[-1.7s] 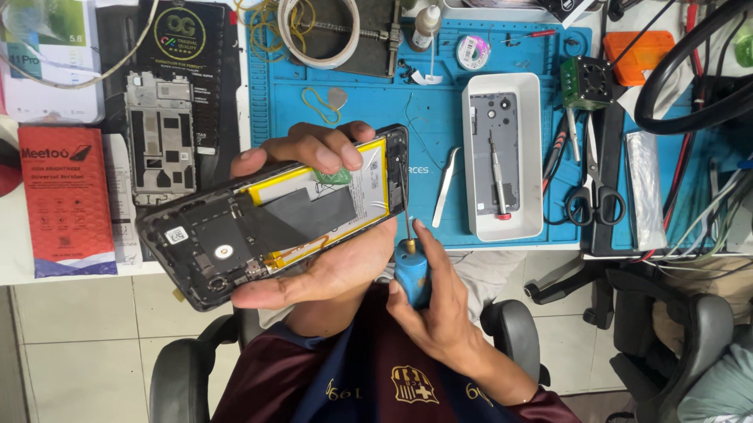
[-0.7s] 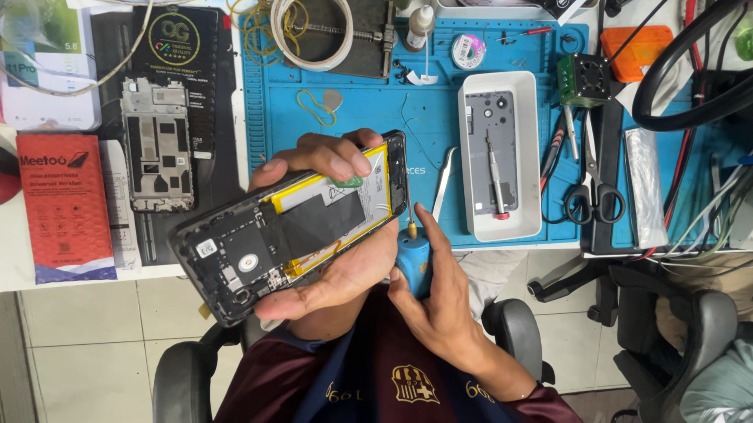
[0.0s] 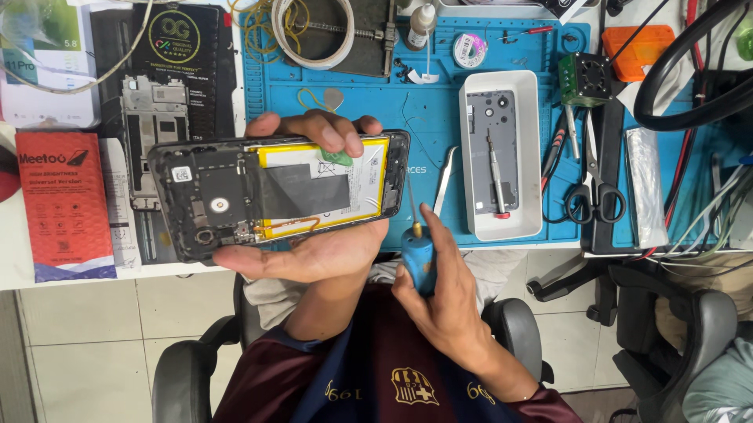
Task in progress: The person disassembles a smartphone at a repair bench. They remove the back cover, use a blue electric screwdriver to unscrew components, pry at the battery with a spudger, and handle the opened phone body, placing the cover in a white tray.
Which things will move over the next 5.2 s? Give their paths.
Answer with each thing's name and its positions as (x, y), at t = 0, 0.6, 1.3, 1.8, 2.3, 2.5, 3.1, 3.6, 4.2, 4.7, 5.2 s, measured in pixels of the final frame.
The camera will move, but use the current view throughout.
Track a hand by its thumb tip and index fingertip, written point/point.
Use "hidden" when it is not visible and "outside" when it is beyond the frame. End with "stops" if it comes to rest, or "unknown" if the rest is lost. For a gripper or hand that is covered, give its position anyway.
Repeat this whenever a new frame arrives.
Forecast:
opened smartphone body with yellow-edged battery: (280, 192) (269, 170) (266, 123) (275, 120) (281, 115) (288, 117) (295, 112) (302, 114) (304, 118) (335, 132) (360, 143)
blue electric screwdriver: (419, 255) (439, 253) (452, 247) (450, 244) (449, 242) (448, 241) (450, 242) (445, 239) (453, 241) stops
left hand: (209, 267)/(278, 140) (156, 235)/(287, 116) (149, 158)/(317, 72) (160, 150)/(331, 80) (163, 131)/(336, 72) (180, 134)/(334, 68) (188, 113)/(356, 75) (198, 114)/(358, 79) (196, 123)/(363, 72) (389, 164)/(374, 91) (401, 162)/(389, 117)
right hand: (401, 269)/(431, 207) (419, 260)/(438, 211) (437, 255)/(450, 212) (436, 253)/(449, 205) (435, 252)/(447, 201) (434, 250)/(445, 200) (436, 253)/(446, 201) (431, 250)/(441, 197) (434, 248)/(451, 199) (435, 244)/(448, 195) (440, 248)/(447, 195)

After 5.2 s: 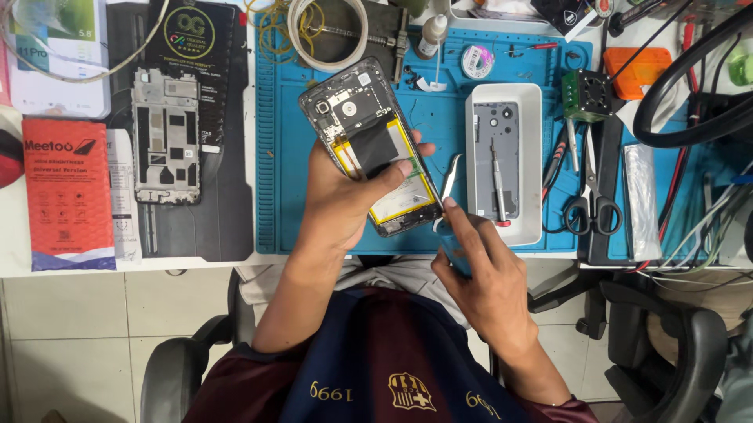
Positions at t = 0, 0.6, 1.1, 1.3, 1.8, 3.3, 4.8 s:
opened smartphone body with yellow-edged battery: (369, 146) (372, 145) (371, 149) (367, 150) (364, 149) (367, 158) (387, 173)
blue electric screwdriver: (453, 241) (455, 242) (458, 253) (459, 258) (461, 262) (474, 255) (457, 245)
left hand: (409, 166)/(398, 122) (420, 159)/(391, 115) (422, 159)/(368, 109) (418, 158)/(361, 110) (414, 159)/(363, 113) (414, 162)/(359, 113) (427, 177)/(399, 142)
right hand: (441, 253)/(451, 200) (442, 253)/(453, 200) (444, 262)/(463, 209) (446, 266)/(467, 212) (446, 269)/(467, 218) (456, 263)/(476, 215) (444, 252)/(463, 202)

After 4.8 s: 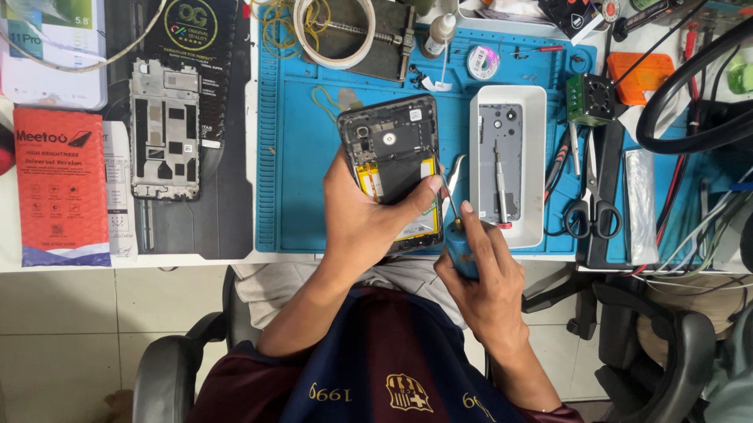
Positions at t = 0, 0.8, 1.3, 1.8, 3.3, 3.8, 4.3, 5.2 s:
opened smartphone body with yellow-edged battery: (394, 173) (395, 173) (386, 172) (384, 171) (400, 182) (393, 179) (381, 190) (387, 193)
blue electric screwdriver: (460, 246) (457, 253) (452, 260) (452, 256) (463, 240) (455, 234) stops
left hand: (435, 178)/(407, 142) (435, 177)/(422, 151) (427, 170)/(406, 132) (427, 170)/(404, 131) (430, 182)/(424, 159) (425, 154)/(418, 138) (415, 163)/(408, 150) (420, 168)/(413, 151)
right hand: (447, 253)/(468, 203) (441, 257)/(468, 212) (436, 259)/(469, 213) (437, 256)/(469, 209) (448, 242)/(481, 190) (441, 235)/(467, 187) stops

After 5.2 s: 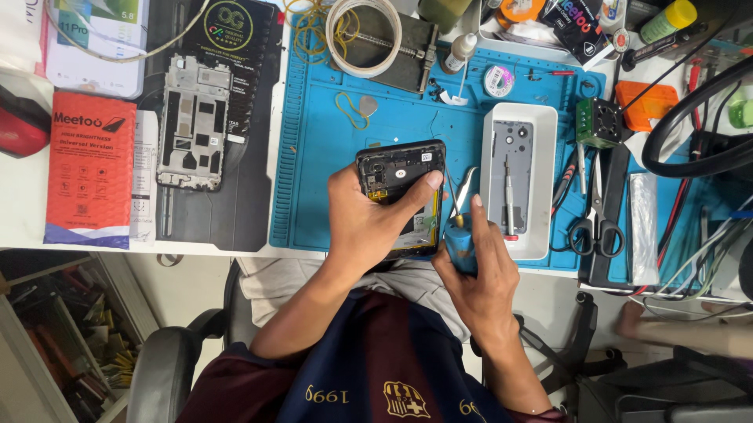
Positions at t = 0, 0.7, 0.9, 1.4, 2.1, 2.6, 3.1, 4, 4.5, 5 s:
opened smartphone body with yellow-edged battery: (402, 197) (290, 230) (249, 269) (175, 343) (188, 328) (288, 243) (342, 223) (380, 221) stops
blue electric screwdriver: (460, 243) (409, 205) (378, 202) (319, 219) (322, 261) (410, 241) (455, 251) (470, 249) stops
left hand: (436, 175)/(430, 159) (310, 211)/(302, 182) (262, 251)/(260, 223) (169, 325)/(177, 298) (209, 288)/(197, 297) (333, 221)/(318, 214) (397, 208)/(379, 186) (434, 209)/(415, 197) (434, 208)/(400, 206) (441, 209)/(406, 205)
right hand: (447, 243)/(479, 198) (397, 210)/(390, 167) (366, 200)/(344, 163) (311, 224)/(264, 197) (329, 268)/(284, 239) (402, 254)/(393, 207) (444, 262)/(454, 214) (459, 257)/(471, 210) (463, 256)/(479, 210) (460, 261)/(476, 213)

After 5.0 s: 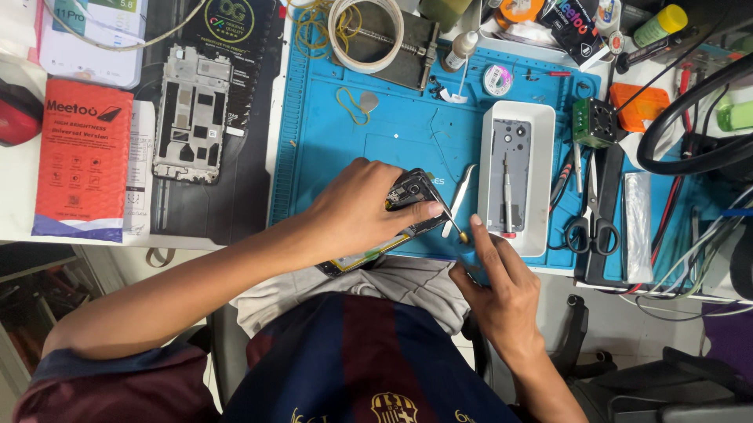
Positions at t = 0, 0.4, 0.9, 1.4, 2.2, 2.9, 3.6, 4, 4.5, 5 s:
opened smartphone body with yellow-edged battery: (384, 223) (387, 226) (381, 233) (377, 230) (369, 238) (389, 192) (338, 136) (329, 141) (342, 138) (343, 136)
blue electric screwdriver: (472, 256) (471, 257) (469, 256) (469, 259) (482, 257) (467, 258) (449, 293) (444, 289) (448, 281) (445, 276)
left hand: (442, 211)/(406, 208) (446, 210)/(416, 208) (442, 223)/(403, 218) (441, 216)/(386, 218) (435, 232)/(387, 219) (250, 130)/(381, 140) (403, 197)/(323, 126) (405, 193)/(321, 121) (411, 197)/(345, 122) (412, 192)/(352, 121)
right hand: (458, 265)/(475, 216) (456, 265)/(480, 215) (457, 266)/(474, 216) (456, 269)/(473, 220) (462, 263)/(492, 206) (453, 232)/(476, 193) (427, 293)/(469, 246) (425, 295)/(463, 242) (431, 287)/(467, 236) (429, 282)/(463, 228)

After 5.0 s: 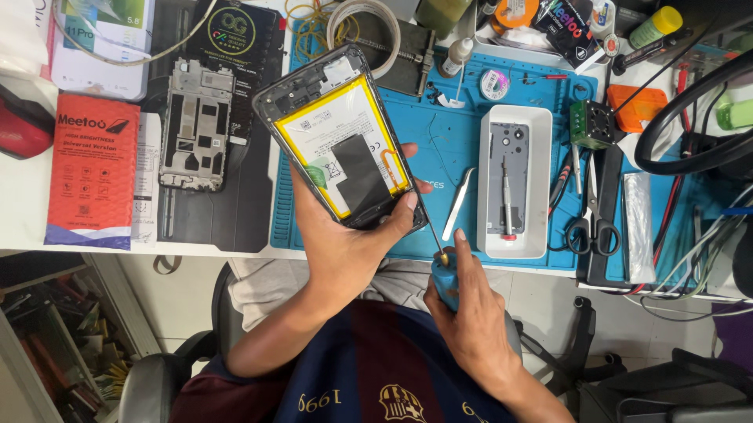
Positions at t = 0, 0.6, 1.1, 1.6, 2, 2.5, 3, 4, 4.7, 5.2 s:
opened smartphone body with yellow-edged battery: (341, 143) (342, 147) (356, 157) (366, 154) (365, 157) (364, 159) (366, 163) stops
blue electric screwdriver: (446, 278) (443, 271) (458, 263) (439, 266) (441, 263) (442, 263) (441, 260) (443, 251) (448, 247) (452, 250)
left hand: (410, 196)/(350, 129) (410, 198)/(362, 135) (405, 194)/(385, 144) (410, 188)/(401, 137) (415, 184)/(400, 134) (418, 186)/(402, 139) (420, 190)/(406, 145) (414, 176)/(409, 148) stops
right hand: (431, 285)/(463, 231) (426, 279)/(459, 222) (435, 268)/(479, 217) (421, 273)/(452, 222) (423, 270)/(455, 219) (424, 268)/(459, 213) (424, 264)/(461, 210) (427, 254)/(459, 203) (435, 248)/(464, 199) (431, 254)/(474, 201)

